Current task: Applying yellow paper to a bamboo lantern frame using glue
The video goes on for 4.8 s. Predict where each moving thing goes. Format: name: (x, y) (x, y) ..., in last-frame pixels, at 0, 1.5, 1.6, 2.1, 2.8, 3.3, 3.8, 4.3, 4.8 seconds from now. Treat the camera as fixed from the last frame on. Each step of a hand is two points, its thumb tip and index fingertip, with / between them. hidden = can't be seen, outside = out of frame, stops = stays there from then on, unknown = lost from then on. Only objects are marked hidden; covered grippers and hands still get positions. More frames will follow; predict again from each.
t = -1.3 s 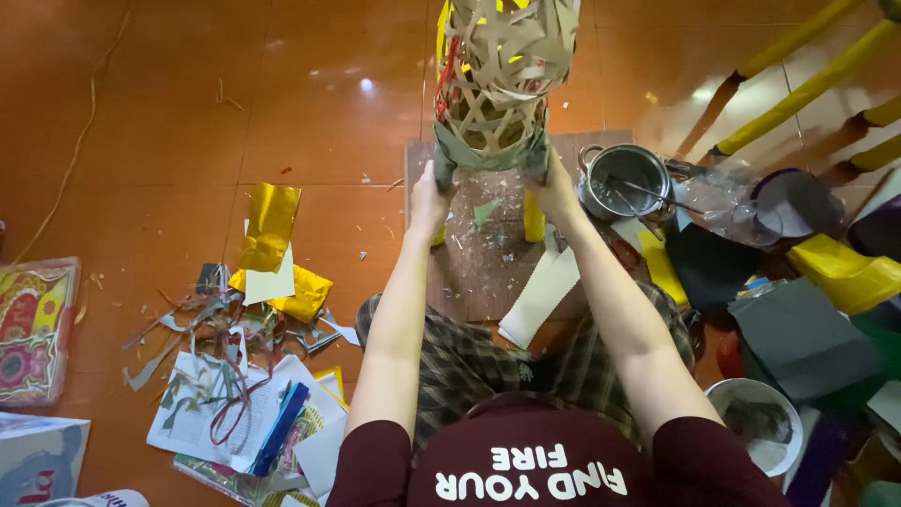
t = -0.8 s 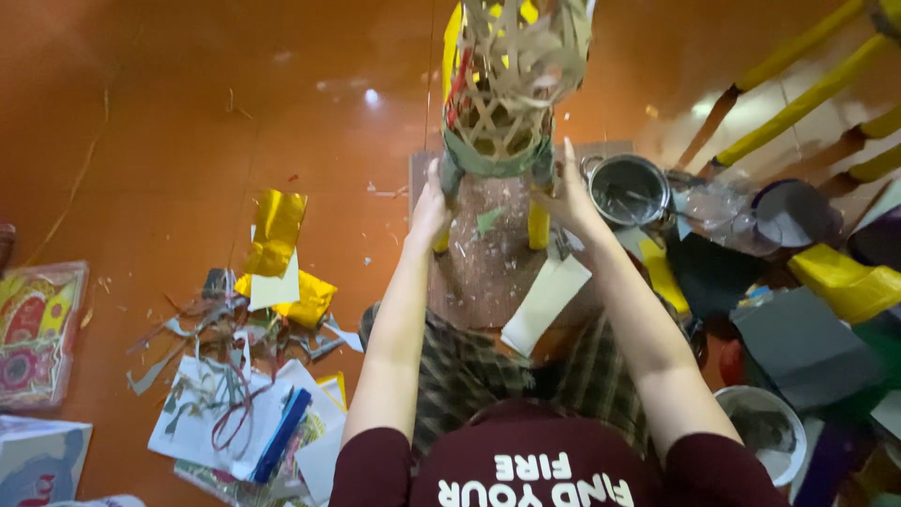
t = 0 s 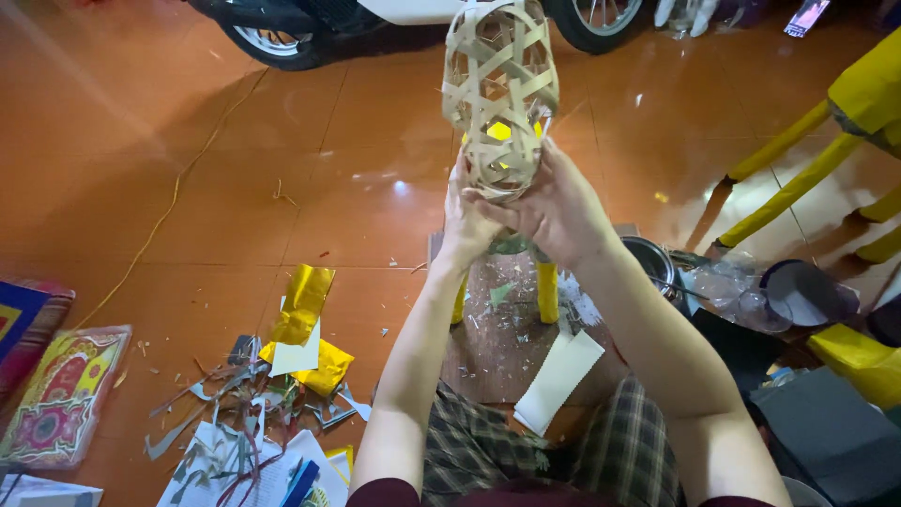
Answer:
yellow paper strip with white back: (559, 380) (576, 370) (571, 378) (568, 375) (569, 375) (520, 349) (514, 355) stops
thin glue brush: hidden (660, 289) (660, 289) (642, 273) (623, 320) (573, 328) (523, 335) (533, 353) (544, 372)
left hand: (521, 206)/(465, 151) (555, 408)/(529, 381) (560, 415)/(535, 383) (542, 394)/(538, 390) (534, 384)/(536, 383) (513, 373)/(507, 375) (518, 390)/(517, 382) (506, 380)/(507, 383) (508, 378)/(507, 384)
right hand: (550, 130)/(495, 143) (573, 375)/(569, 387) (601, 342)/(593, 352) (657, 311)/(645, 294) (635, 331)/(624, 329) (612, 391)/(605, 392) (543, 360)/(530, 341) (569, 439)/(566, 434) (567, 401)/(564, 381)

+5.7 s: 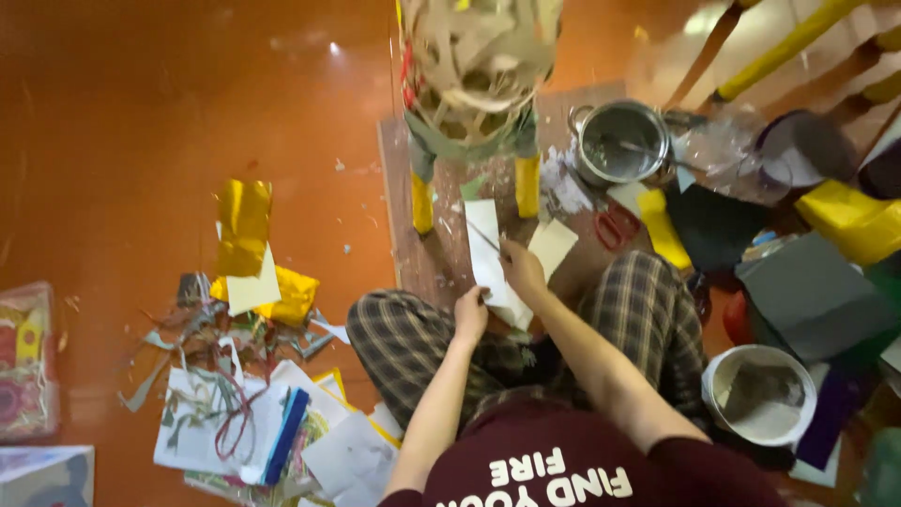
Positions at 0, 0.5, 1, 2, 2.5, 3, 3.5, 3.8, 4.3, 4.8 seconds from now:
yellow paper strip with white back: (486, 251) (483, 230) (503, 222) (481, 142) (468, 141) (464, 142) (470, 141) (478, 143) (473, 150) (486, 148)
thin glue brush: (487, 239) (623, 168) hidden hidden hidden hidden hidden hidden hidden hidden
left hand: (480, 302)/(491, 289) (483, 261)/(481, 261) (474, 222)/(477, 225) (398, 82)/(416, 94) (397, 77)/(410, 88) (403, 99)/(385, 73) (396, 132)/(402, 107) (417, 115)/(401, 76) (382, 100)/(396, 74) (500, 266)/(491, 261)
right hand: (499, 260)/(497, 243) (633, 204)/(636, 196) (533, 230)/(530, 214) (551, 82)/(537, 93) (546, 71)/(532, 93) (530, 81)/(537, 57) (568, 102)/(559, 83) (544, 111)/(534, 67) (533, 110)/(531, 49) (528, 288)/(518, 264)

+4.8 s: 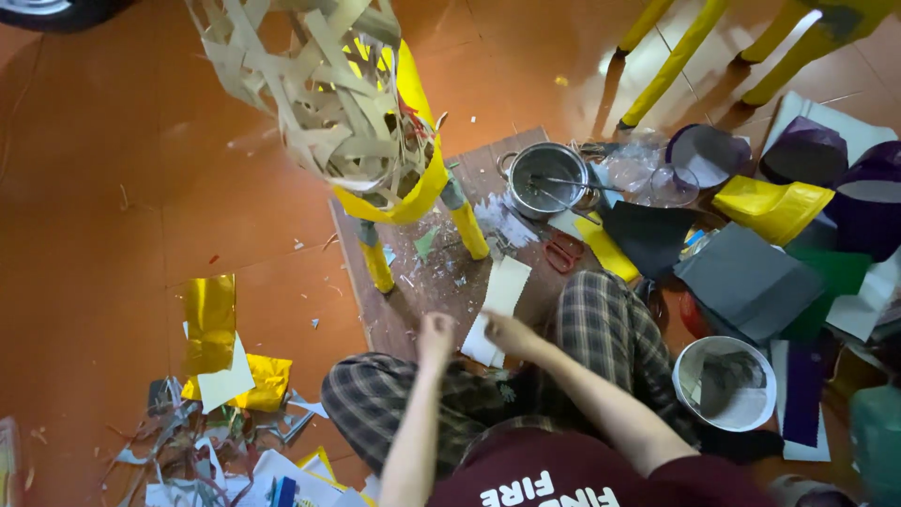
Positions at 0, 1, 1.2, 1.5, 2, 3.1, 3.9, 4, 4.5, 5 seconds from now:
yellow paper strip with white back: (497, 304) (502, 312) (500, 318) (444, 306) (438, 303) (437, 303) (428, 305) (430, 303) (429, 296) (436, 294)
thin glue brush: hidden (539, 214) (539, 227) (546, 229) (460, 317) (487, 370) (446, 284) (447, 286) (495, 297) (536, 194)
left hand: (456, 316)/(447, 313) (472, 349)/(467, 322) (469, 339)/(472, 329) (443, 330)/(439, 323) (458, 329)/(450, 323) (442, 328)/(444, 332) (437, 329)/(439, 331) (438, 333)/(428, 327) (450, 337)/(449, 329) (429, 300)/(428, 295)
right hand: (487, 332)/(474, 311) (556, 246)/(555, 231) (554, 246)/(550, 242) (570, 239)/(560, 237) (497, 333)/(487, 315) (520, 382)/(513, 374) (472, 303)/(456, 282) (469, 305)/(455, 284) (518, 315)/(508, 299) (520, 227)/(511, 202)

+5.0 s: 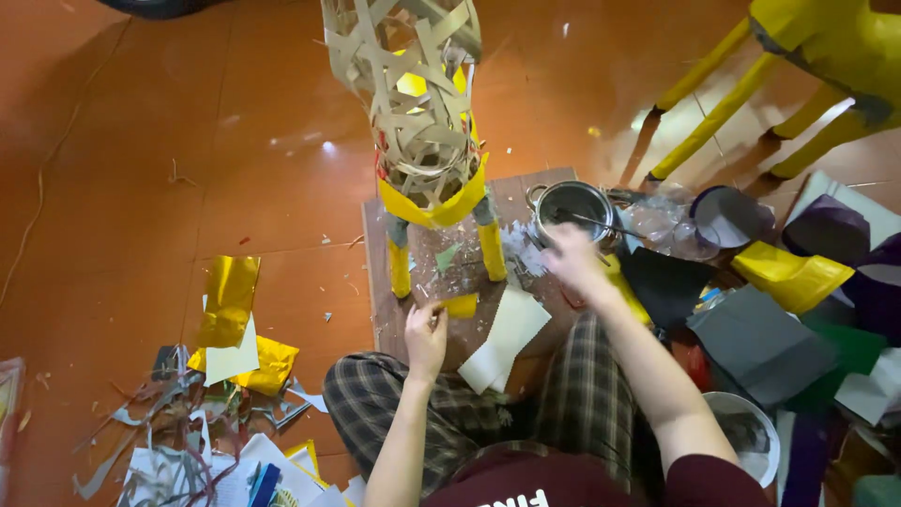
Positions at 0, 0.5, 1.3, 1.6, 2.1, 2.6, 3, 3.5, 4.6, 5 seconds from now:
yellow paper strip with white back: (456, 306) (462, 318) (454, 236) (445, 206) (434, 217) (434, 216) (432, 223) (437, 237) (438, 219) (463, 212)
thin glue brush: (566, 225) (583, 246) stops
left hand: (446, 312)/(446, 306) (467, 339)/(453, 318) (359, 255)/(370, 253) (345, 206)/(356, 200) (358, 165)/(374, 163) (359, 159)/(371, 163) (369, 162)/(377, 164) (373, 151)/(375, 137) (345, 156)/(349, 143) (392, 294)/(390, 286)
right hand: (543, 255)/(539, 230) (483, 299)/(480, 300) (530, 224)/(533, 231) (508, 182)/(509, 198) (486, 166)/(483, 160) (476, 168)/(483, 163) (479, 140)/(471, 123) (473, 135)/(461, 128) (460, 121)/(457, 114) (509, 263)/(515, 252)

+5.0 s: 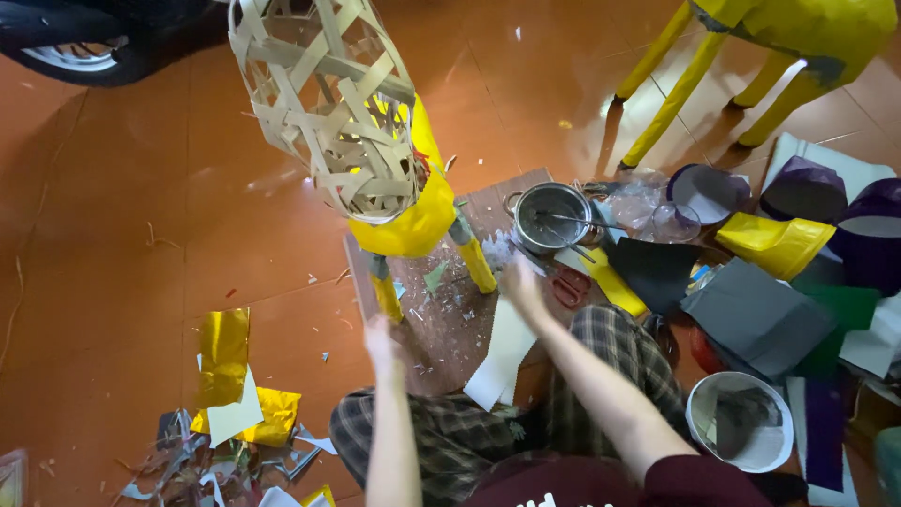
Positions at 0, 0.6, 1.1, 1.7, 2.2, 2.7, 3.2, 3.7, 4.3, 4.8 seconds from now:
yellow paper strip with white back: (503, 355) (506, 343) (499, 340) (473, 334) (461, 330) (455, 334) (447, 340) (446, 332) (443, 336) (437, 336)
thin glue brush: (567, 239) (567, 239) (567, 239) (559, 224) (540, 245) (482, 330) (473, 368) (481, 400) (433, 315) (463, 291)
left hand: (387, 320)/(385, 311) (462, 344)/(469, 351) (470, 335)/(487, 344) (473, 351)/(455, 348) (459, 346)/(454, 350) (463, 348)/(459, 347) (460, 363)/(461, 363) (450, 355)/(451, 361) (451, 355)/(454, 362) (445, 356)/(447, 361)
right hand: (499, 271)/(504, 258) (494, 371)/(495, 363) (491, 354)/(487, 349) (564, 235)/(567, 234) (560, 258)/(548, 249) (513, 344)/(502, 338) (508, 387)/(495, 373) (512, 418)/(505, 411) (465, 339)/(455, 325) (487, 334)/(481, 323)

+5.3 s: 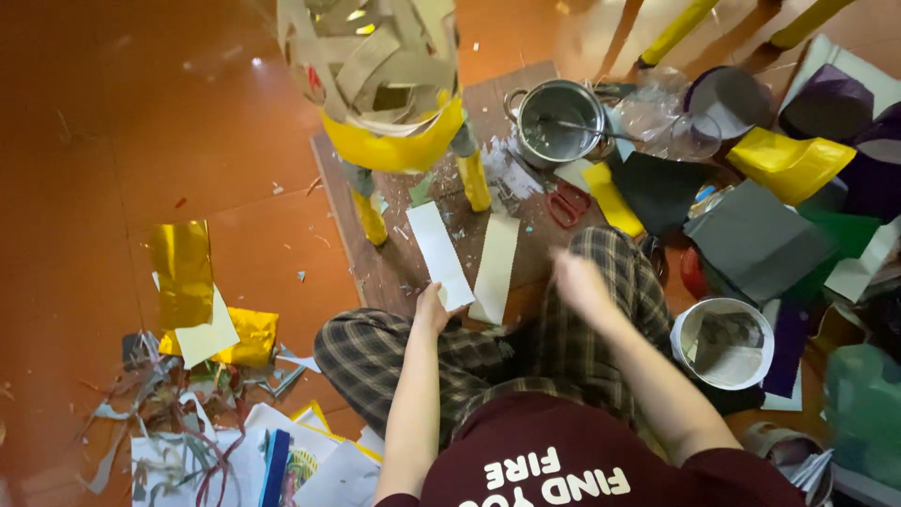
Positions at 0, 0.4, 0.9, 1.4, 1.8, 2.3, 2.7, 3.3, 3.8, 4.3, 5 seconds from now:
yellow paper strip with white back: (439, 256) (442, 264) (439, 267) (438, 254) (451, 273) (445, 221) (377, 134) (384, 148) (385, 147) (384, 156) (379, 159)
thin glue brush: (504, 180) (538, 156) (562, 156) (577, 171) stops
left hand: (444, 276)/(437, 281) (445, 281)/(438, 286) (441, 280)/(432, 286) (429, 262)/(444, 261) (450, 285)/(422, 253) (381, 267)/(374, 260) (244, 152)/(259, 151) (277, 63)/(289, 63) (276, 54)/(279, 41) (278, 60)/(278, 57) (269, 83)/(298, 67)
right hand: (558, 268)/(554, 270) (553, 190)/(544, 169) (559, 163)/(559, 169) (469, 283)/(456, 280) (464, 280)/(464, 275) (526, 195)/(521, 189) (481, 63)/(482, 79) (417, 45)/(415, 49) (411, 39)/(407, 42) (424, 44)/(418, 0) (426, 80)/(404, 45)

